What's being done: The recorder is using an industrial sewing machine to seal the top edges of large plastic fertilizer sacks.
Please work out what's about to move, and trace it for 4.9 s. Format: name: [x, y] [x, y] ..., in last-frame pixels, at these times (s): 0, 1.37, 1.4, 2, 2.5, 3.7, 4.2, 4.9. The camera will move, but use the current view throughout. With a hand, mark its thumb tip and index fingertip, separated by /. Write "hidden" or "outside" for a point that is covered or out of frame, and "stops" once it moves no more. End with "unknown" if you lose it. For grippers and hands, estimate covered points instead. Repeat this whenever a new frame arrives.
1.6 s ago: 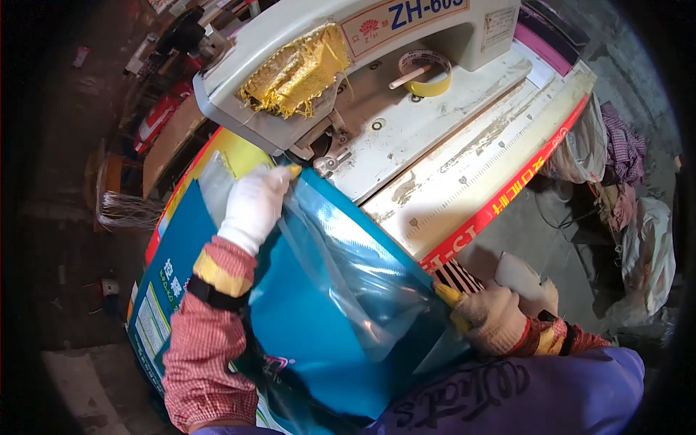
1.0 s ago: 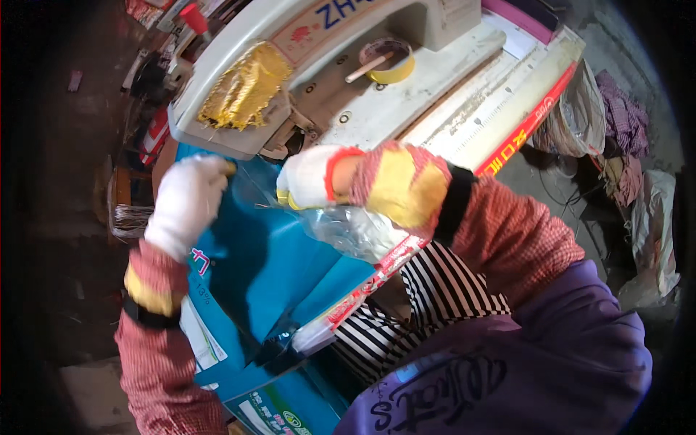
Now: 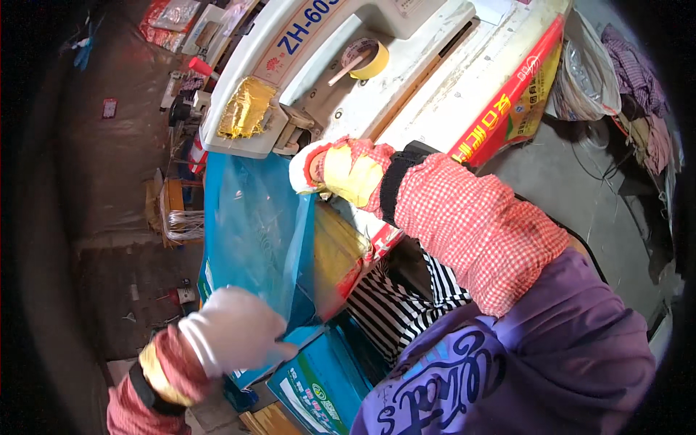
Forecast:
teal fertilizer sack with clear liner: [250, 234] [259, 255] [257, 254] [263, 247] [249, 250] [236, 240] [230, 234] [247, 251]
left hand: [296, 354]/[254, 340] [347, 336]/[336, 336] [350, 330]/[337, 331] [381, 308]/[377, 308] [330, 353]/[319, 355] [232, 219]/[248, 222] [293, 316]/[288, 318] [352, 318]/[343, 316]
right hand: [303, 200]/[295, 194] [332, 206]/[332, 190] [329, 203]/[329, 186] [322, 205]/[309, 180] [331, 202]/[329, 185] [302, 202]/[308, 215] [312, 206]/[320, 204] [312, 174]/[324, 158]

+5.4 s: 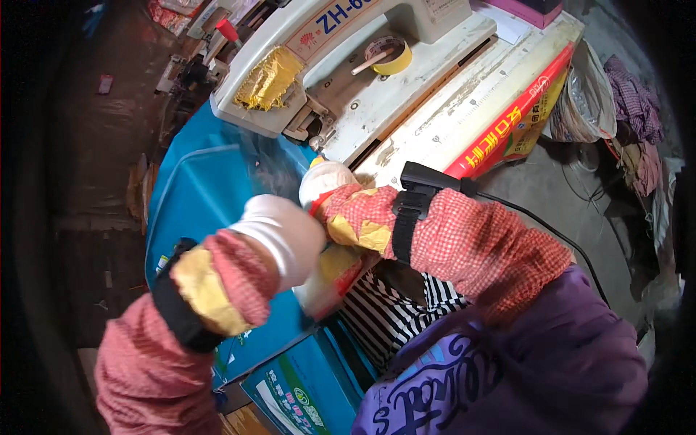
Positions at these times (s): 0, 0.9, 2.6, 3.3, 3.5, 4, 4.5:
teal fertilizer sack with clear liner: [212, 201] [252, 207] [183, 220] [195, 206] [157, 224] [235, 307] [250, 321]
left hand: [299, 272]/[289, 268] [395, 296]/[385, 295] [236, 289]/[235, 298] [210, 271]/[205, 266] [130, 279]/[133, 279] [236, 378]/[239, 376] [201, 298]/[201, 287]
right hand: [311, 207]/[318, 198] [350, 198]/[335, 198] [296, 176]/[287, 161] [356, 168]/[360, 127] [327, 169]/[322, 94] [343, 354]/[334, 353] [257, 216]/[256, 197]

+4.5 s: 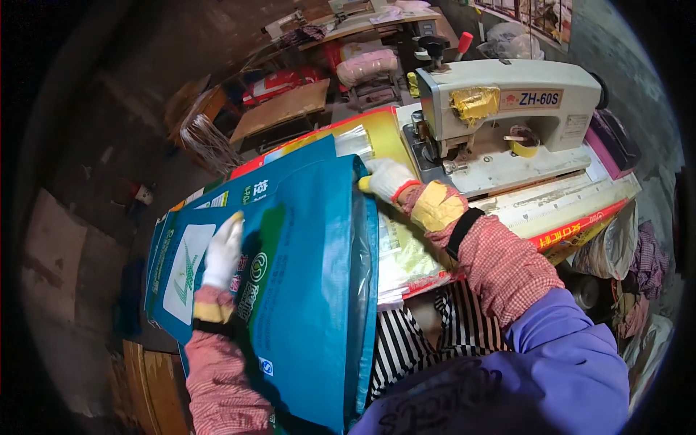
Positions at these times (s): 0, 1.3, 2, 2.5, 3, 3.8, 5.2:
teal fertilizer sack with clear liner: [277, 277] [270, 336] [278, 327] [260, 374] [217, 419] [268, 389] [286, 398]
teal fertilizer sack with clear liner: [261, 183] [261, 183] [261, 183] [261, 183] [261, 183] [261, 183] [280, 253]
left hand: [239, 224]/[241, 214] [302, 414]/[278, 414] [312, 431]/[318, 419] outside/[306, 423] outside outside [375, 329]/[371, 332]
right hand: [359, 187]/[361, 172] [381, 318]/[358, 309] [364, 376]/[358, 375] [409, 237]/[390, 223] [287, 304]/[271, 297] [359, 297]/[347, 292] [378, 257]/[384, 270]

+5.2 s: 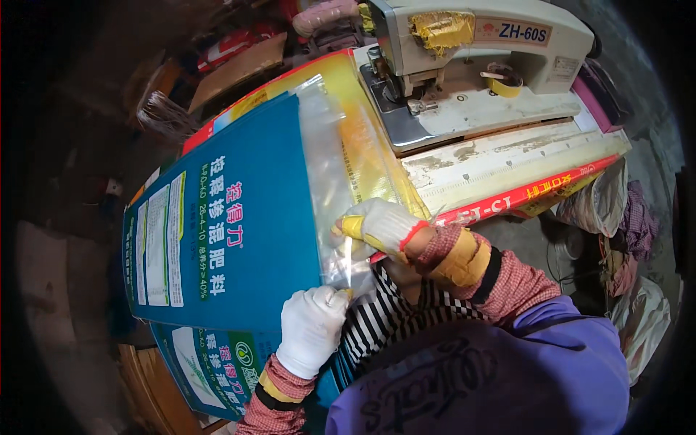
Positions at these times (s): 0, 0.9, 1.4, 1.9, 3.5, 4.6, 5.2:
teal fertilizer sack with clear liner: [234, 228] [215, 240] [227, 251] [239, 286] [262, 245] [255, 263] [350, 251]
left hand: [343, 304]/[338, 307] [157, 335]/[134, 312] [349, 402]/[337, 402] [268, 135]/[295, 101] [276, 25]/[272, 28] [240, 23]/[231, 27] [357, 99]/[364, 94]
right hand: [337, 221]/[347, 234] [244, 192]/[251, 182] [289, 96]/[280, 125] [216, 211]/[240, 173] [358, 320]/[353, 305] [352, 220]/[353, 204] [470, 258]/[459, 242]

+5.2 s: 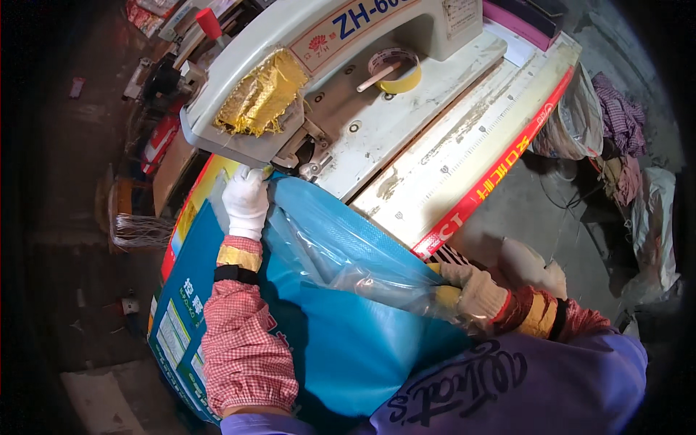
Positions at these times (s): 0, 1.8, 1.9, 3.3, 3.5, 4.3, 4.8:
teal fertilizer sack with clear liner: [332, 315] [226, 257] [224, 261] [233, 239] [221, 287] [247, 308] [247, 309]
left hand: [261, 176]/[264, 168] [322, 391]/[269, 385] [313, 418]/[248, 414] [278, 362]/[248, 352] [315, 420]/[308, 418] [411, 401]/[388, 390] [393, 411]/[361, 407]
right hand: [436, 299]/[420, 283] [318, 210]/[310, 203] [316, 212]/[309, 205] [307, 258]/[295, 245] [323, 282]/[309, 267] [320, 256]/[328, 215] [337, 252]/[329, 217]

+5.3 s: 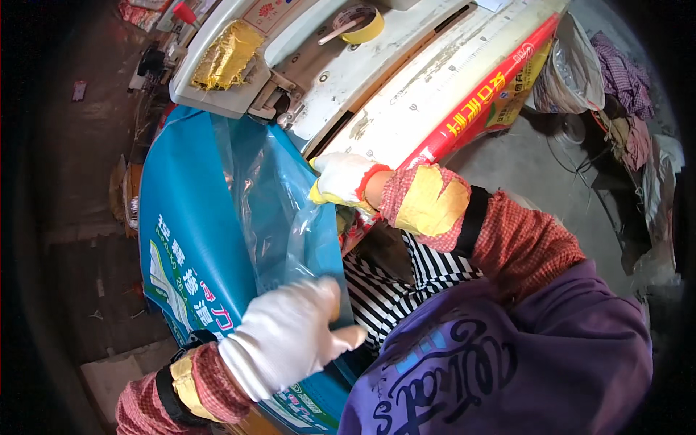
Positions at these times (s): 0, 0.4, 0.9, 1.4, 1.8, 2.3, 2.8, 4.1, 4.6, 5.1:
teal fertilizer sack with clear liner: [223, 234] [214, 243] [214, 241] [210, 218] [195, 191] [175, 148] [176, 202] [193, 187] [220, 214] [221, 214]
left hand: [360, 336]/[325, 311] [362, 344]/[332, 327] [352, 331]/[323, 312] [362, 282]/[354, 276] [271, 296]/[250, 289] [243, 232]/[215, 211] [337, 262]/[317, 265] [342, 187]/[328, 171] [280, 206]/[275, 208] [281, 220]/[275, 217]
right hand: [319, 198]/[323, 180] [299, 183]/[310, 175] [317, 188]/[317, 172] [323, 148]/[328, 145] [332, 142]/[329, 140] [315, 135]/[299, 136] [340, 174]/[322, 180] [330, 197]/[334, 195] [311, 180]/[318, 152] [332, 192]/[332, 156]

